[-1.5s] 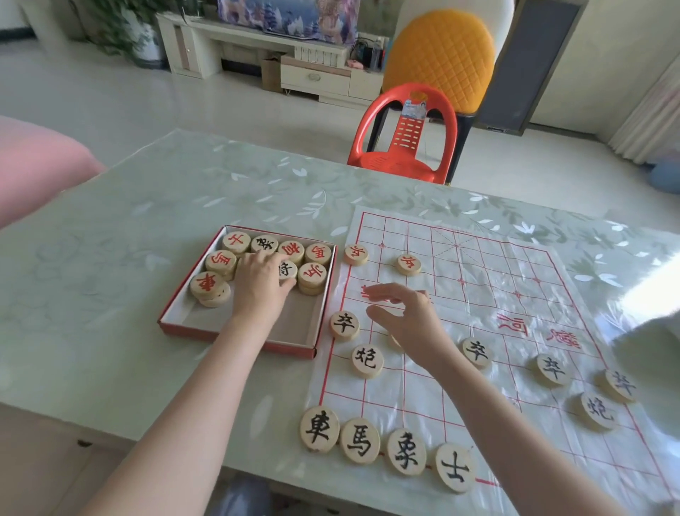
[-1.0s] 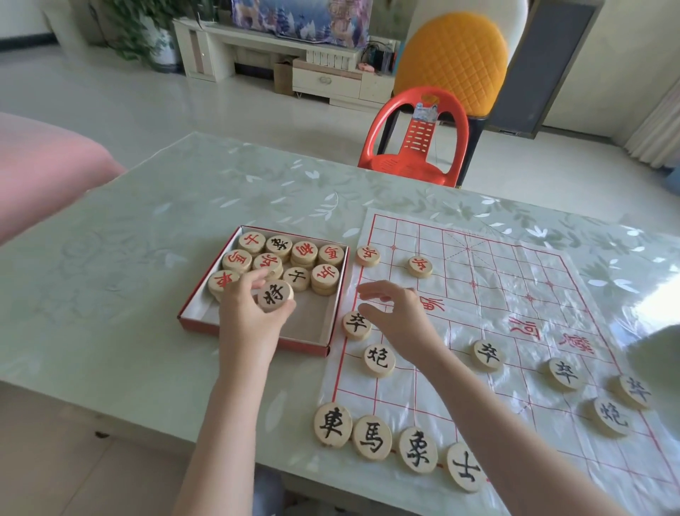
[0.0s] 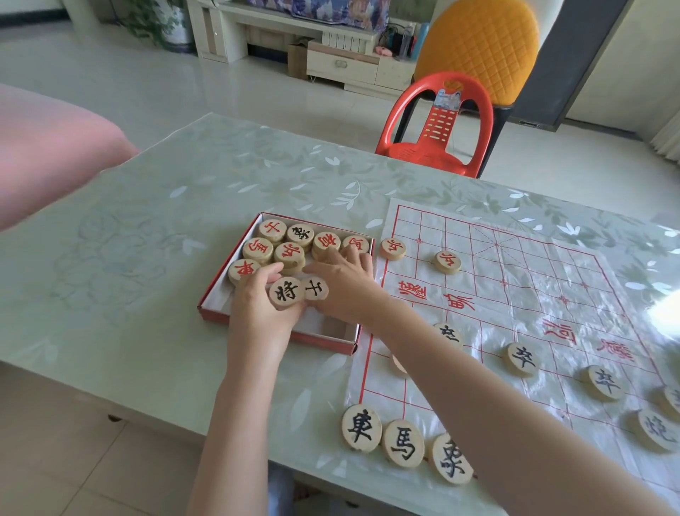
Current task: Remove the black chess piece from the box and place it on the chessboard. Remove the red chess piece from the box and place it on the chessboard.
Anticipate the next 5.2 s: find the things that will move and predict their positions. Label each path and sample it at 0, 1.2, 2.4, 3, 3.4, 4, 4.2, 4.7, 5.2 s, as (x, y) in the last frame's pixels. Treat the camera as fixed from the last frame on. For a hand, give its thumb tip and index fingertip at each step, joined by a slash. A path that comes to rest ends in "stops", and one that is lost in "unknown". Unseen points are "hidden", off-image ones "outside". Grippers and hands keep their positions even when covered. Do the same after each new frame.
black 将 general chess piece: (286, 291) (440, 342) (538, 482) (545, 484) stops
black 士 advisor chess piece: (313, 287) (521, 352) (590, 502) (590, 494) stops
red 兵 soldier chess piece: (351, 268) (351, 268) (351, 268) (351, 268) (351, 268) (351, 266) (324, 270) (305, 288) (301, 285)
red 炮 cannon chess piece: hidden hidden hidden hidden hidden hidden (353, 275) (350, 274) (335, 286)
left hand: (305, 299)/(284, 262) (472, 367)/(460, 314) outside/(574, 450) (565, 462)/(546, 412) (375, 331)/(381, 316) (353, 276)/(354, 251) (336, 280)/(323, 248) (323, 298)/(310, 268) (317, 298)/(306, 261)
right hand: (308, 295)/(301, 263) (513, 369)/(518, 328) outside/(597, 474) (583, 494)/(581, 440) (454, 356)/(449, 332) (438, 325)/(431, 308) (428, 317)/(419, 301) (361, 275)/(355, 260) (329, 291)/(340, 267)

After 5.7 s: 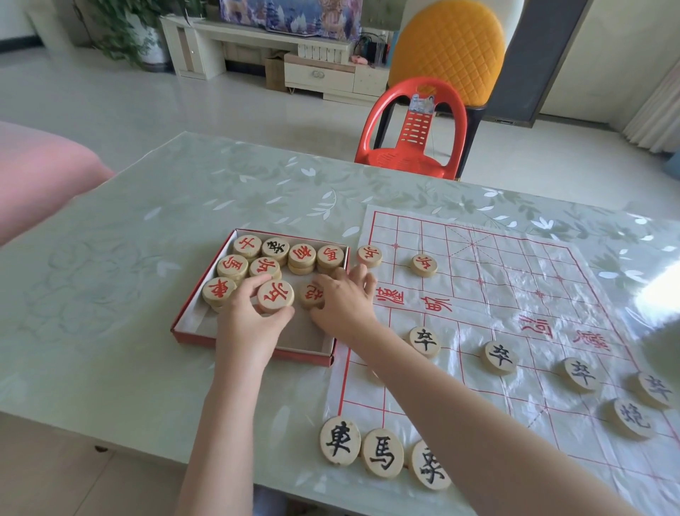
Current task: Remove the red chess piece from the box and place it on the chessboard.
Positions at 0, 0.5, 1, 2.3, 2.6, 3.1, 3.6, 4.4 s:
red 兵 soldier chess piece: (275, 296) (280, 280) (339, 267) (485, 276) stops
red 炮 cannon chess piece: (312, 295) (339, 244) (403, 239) (396, 244) stops
red 相 elephant chess piece: (302, 253) (302, 253) (302, 253) (302, 253) (302, 253) (303, 254) (310, 284) (303, 284)
left hand: (294, 308)/(277, 274) (298, 292)/(282, 261) (356, 279)/(341, 249) (352, 293)/(344, 265) (338, 289)/(333, 266) (308, 264)/(295, 242) (328, 296)/(308, 264) (325, 299)/(307, 264)
right hand: (313, 302)/(319, 280) (334, 246)/(342, 231) (402, 244)/(401, 227) (480, 286)/(484, 263) (477, 292)/(482, 265) (431, 294)/(427, 274) (390, 276)/(384, 257) (316, 258)/(334, 245)

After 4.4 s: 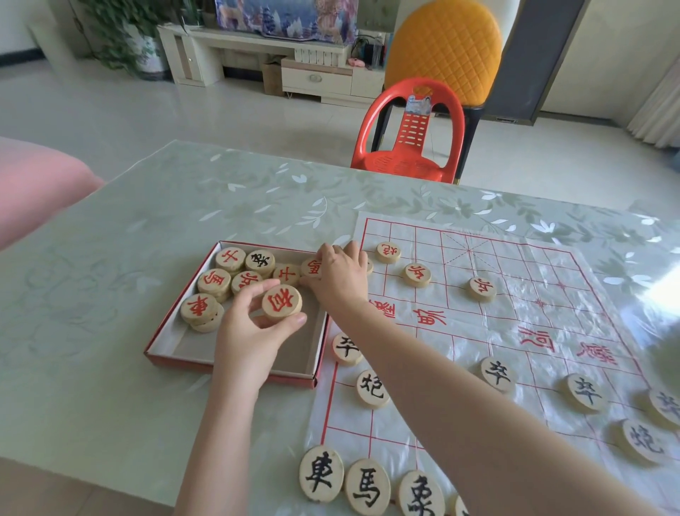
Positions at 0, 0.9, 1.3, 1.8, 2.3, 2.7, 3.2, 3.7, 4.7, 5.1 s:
red 相 elephant chess piece: (282, 301) (388, 287) (442, 280) (460, 284) (453, 286) (477, 300) (525, 240) (508, 238) (523, 241) (522, 241)
red 馬 horse chess piece: (313, 267) (504, 269) (567, 253) (551, 244) stops
left hand: (306, 316)/(285, 280) (406, 309)/(395, 269) (457, 305)/(447, 265) (472, 310)/(464, 268) (464, 312)/(454, 268) (483, 327)/(470, 283) (451, 312)/(454, 278) (436, 302)/(445, 273) (432, 297)/(448, 272) (403, 287)/(412, 264)
right hand: (302, 271)/(321, 255) (493, 278)/(509, 257) (554, 251)/(574, 240) (544, 243)/(557, 235) (519, 237)/(517, 230) (468, 312)/(466, 288) (525, 235)/(531, 252) (507, 233)/(511, 245) (516, 237)/(519, 239) (509, 240)/(514, 227)

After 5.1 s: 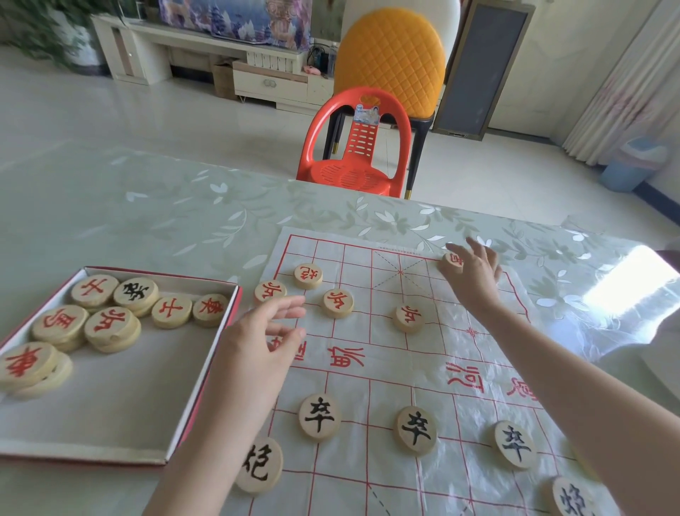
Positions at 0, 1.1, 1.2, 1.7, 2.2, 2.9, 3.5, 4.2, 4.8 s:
red 士 advisor chess piece: (171, 310) (174, 322) (167, 320) (152, 313) (141, 310) (146, 300) (253, 299) (413, 271) (428, 261)
red 車 chariot chess piece: (210, 309) (210, 309) (210, 309) (208, 309) (207, 308) (224, 293) (332, 300) (513, 282) (514, 272)
left hand: (301, 327)/(311, 299) (187, 333)/(173, 298) (183, 335)/(167, 297) (176, 327)/(162, 284) (165, 327)/(152, 282) (173, 317)/(141, 262) (274, 323)/(260, 275) (438, 292)/(410, 257) (448, 272)/(428, 250)
right hand: (441, 260)/(447, 245) (363, 342)/(352, 328) (357, 341)/(346, 328) (200, 302)/(213, 287) (195, 311)/(221, 289) (203, 299)/(222, 256) (322, 297)/(320, 280) (504, 294)/(518, 277) (505, 278)/(518, 264)

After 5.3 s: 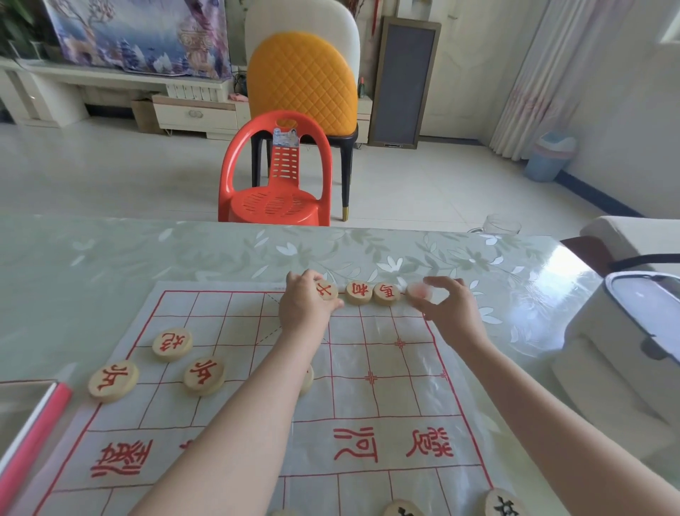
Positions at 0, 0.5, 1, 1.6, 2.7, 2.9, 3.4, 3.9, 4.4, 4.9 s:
red 兵 soldier chess piece: outside outside outside outside outside outside outside (192, 410) (286, 399) (369, 361)
red 炮 cannon chess piece: hidden hidden hidden hidden outside outside (174, 381) (403, 345) (400, 342) (396, 342)
left hand: (344, 299)/(322, 278) (335, 291)/(312, 267) (62, 388)/(59, 369) outside outside outside outside (232, 432)/(201, 375) (320, 421)/(285, 356) (389, 372)/(362, 333)
right hand: (410, 296)/(422, 280) (400, 307)/(399, 291) (230, 391)/(230, 370) outside/(30, 481) outside outside (142, 393)/(190, 365) (386, 349)/(410, 333) (389, 342)/(418, 323) (429, 374)/(427, 354)

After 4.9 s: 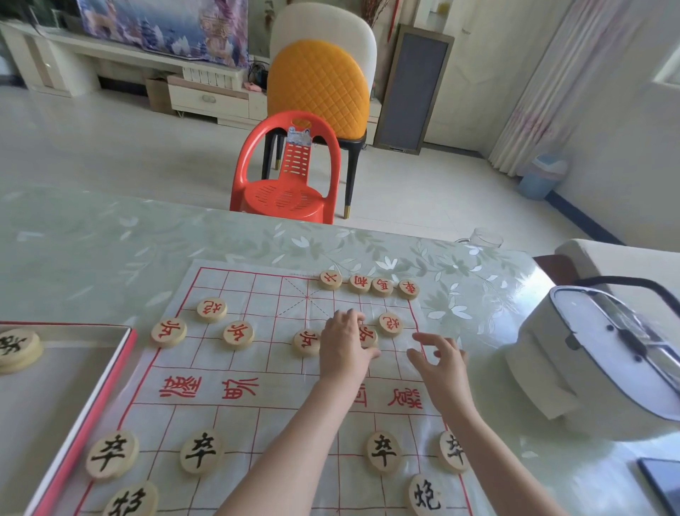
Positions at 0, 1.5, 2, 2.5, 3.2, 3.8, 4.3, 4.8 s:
red 兵 soldier chess piece: (365, 336) (351, 345) (351, 345) (351, 345) (351, 345) (351, 345) hidden hidden
red 車 chariot chess piece: hidden hidden outside outside outside (80, 337) (219, 296) (237, 283)
red 帥 general chess piece: hidden hidden hidden outside outside (223, 303) (305, 282) (309, 275)
left hand: (381, 346)/(362, 314) outside outside outside outside (112, 353)/(78, 299) (236, 308)/(222, 272) (248, 299)/(240, 260)
right hand: (410, 348)/(410, 335) (156, 401)/(151, 382) (142, 400)/(138, 380) (18, 425)/(4, 395) outside (213, 316)/(233, 290) (296, 287)/(311, 269) (302, 279)/(314, 262)

